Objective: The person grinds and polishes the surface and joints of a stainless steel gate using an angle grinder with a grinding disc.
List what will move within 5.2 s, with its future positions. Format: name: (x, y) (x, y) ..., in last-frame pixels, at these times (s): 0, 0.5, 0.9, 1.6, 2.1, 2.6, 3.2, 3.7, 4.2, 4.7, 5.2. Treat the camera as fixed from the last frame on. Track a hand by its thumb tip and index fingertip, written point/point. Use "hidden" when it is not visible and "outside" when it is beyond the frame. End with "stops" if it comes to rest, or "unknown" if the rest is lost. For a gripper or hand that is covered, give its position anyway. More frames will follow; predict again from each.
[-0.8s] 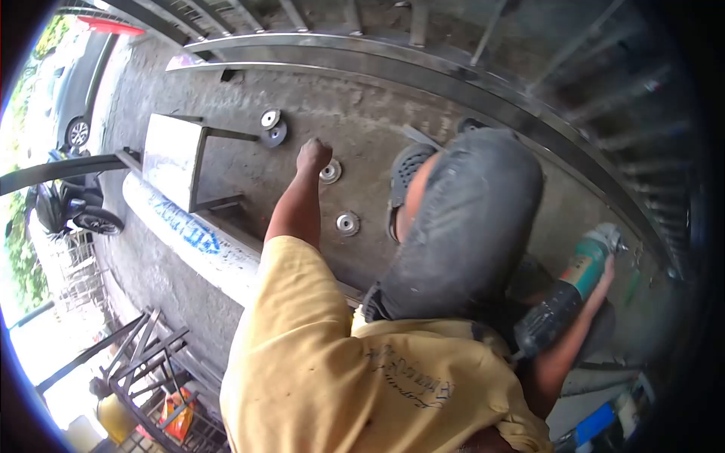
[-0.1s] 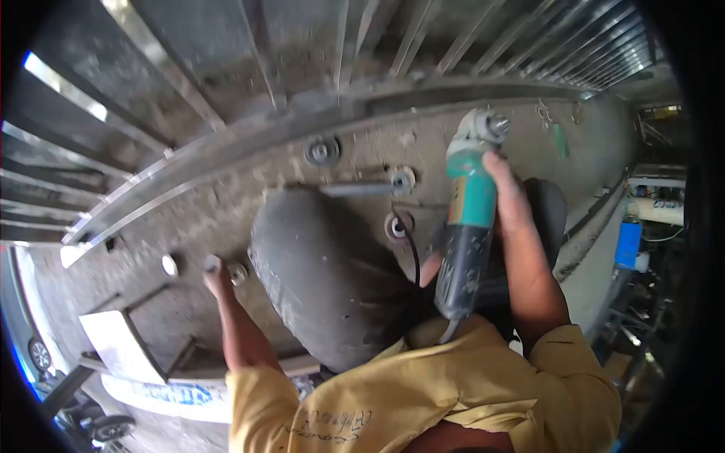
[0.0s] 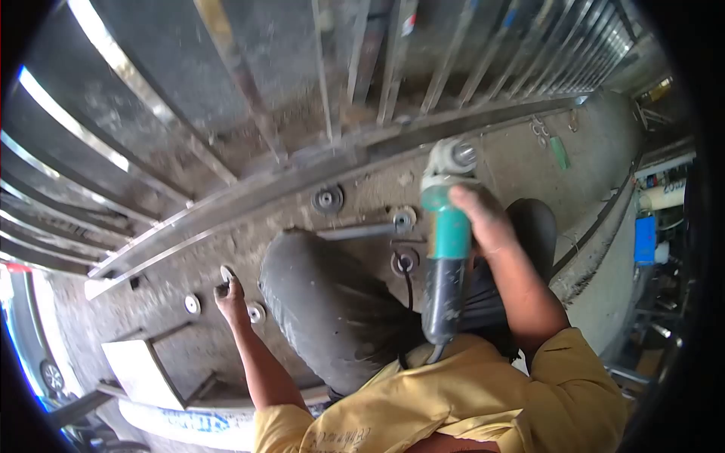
green and black angle grinder: (449, 247) (474, 285) (477, 281) (447, 271) (429, 286) (434, 274) (434, 271) (443, 284) (448, 274) stops
gray grinding disc with tan center: (227, 275) (573, 204) (573, 194) (511, 148) (502, 181) (490, 171) (483, 180) (499, 175) (511, 165) stops
left hand: (233, 275)/(228, 281) (517, 242)/(535, 163) (524, 238)/(527, 144) (472, 226)/(437, 189) (451, 242)/(416, 197) (465, 229)/(420, 184) (462, 239)/(405, 186) (470, 238)/(419, 190) (474, 229)/(421, 188) (470, 230)/(414, 187) (465, 231)/(414, 187)
right hand: (457, 190)/(438, 181) (483, 244)/(459, 209) (492, 239)/(459, 201) (519, 201)/(507, 172) (483, 164)/(477, 155) (496, 160)/(491, 144) (492, 160)/(494, 148) (483, 166)/(494, 151) (488, 167)/(487, 149) (493, 176)/(484, 164) (507, 165)/(492, 161)

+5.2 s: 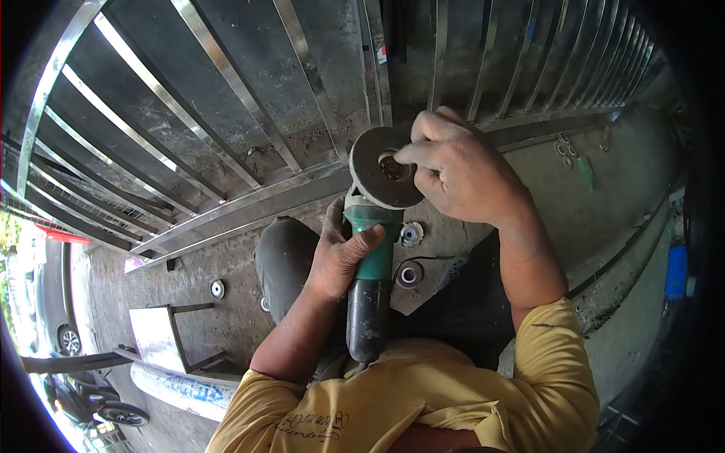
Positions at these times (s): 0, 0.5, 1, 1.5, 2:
gray grinding disc with tan center: (389, 168) (385, 167) (385, 167) (400, 176) (407, 179)
small metal lock nut: (392, 166) (389, 169) (387, 167) (404, 174) (411, 177)
left hand: (380, 228)/(362, 194) (381, 227)/(364, 195) (380, 227)/(361, 194) (393, 235)/(361, 197) (399, 237)/(365, 199)
right hand: (420, 172)/(405, 169) (415, 177)/(405, 173) (433, 145)/(413, 112) (408, 172)/(401, 151) (416, 182)/(402, 145)

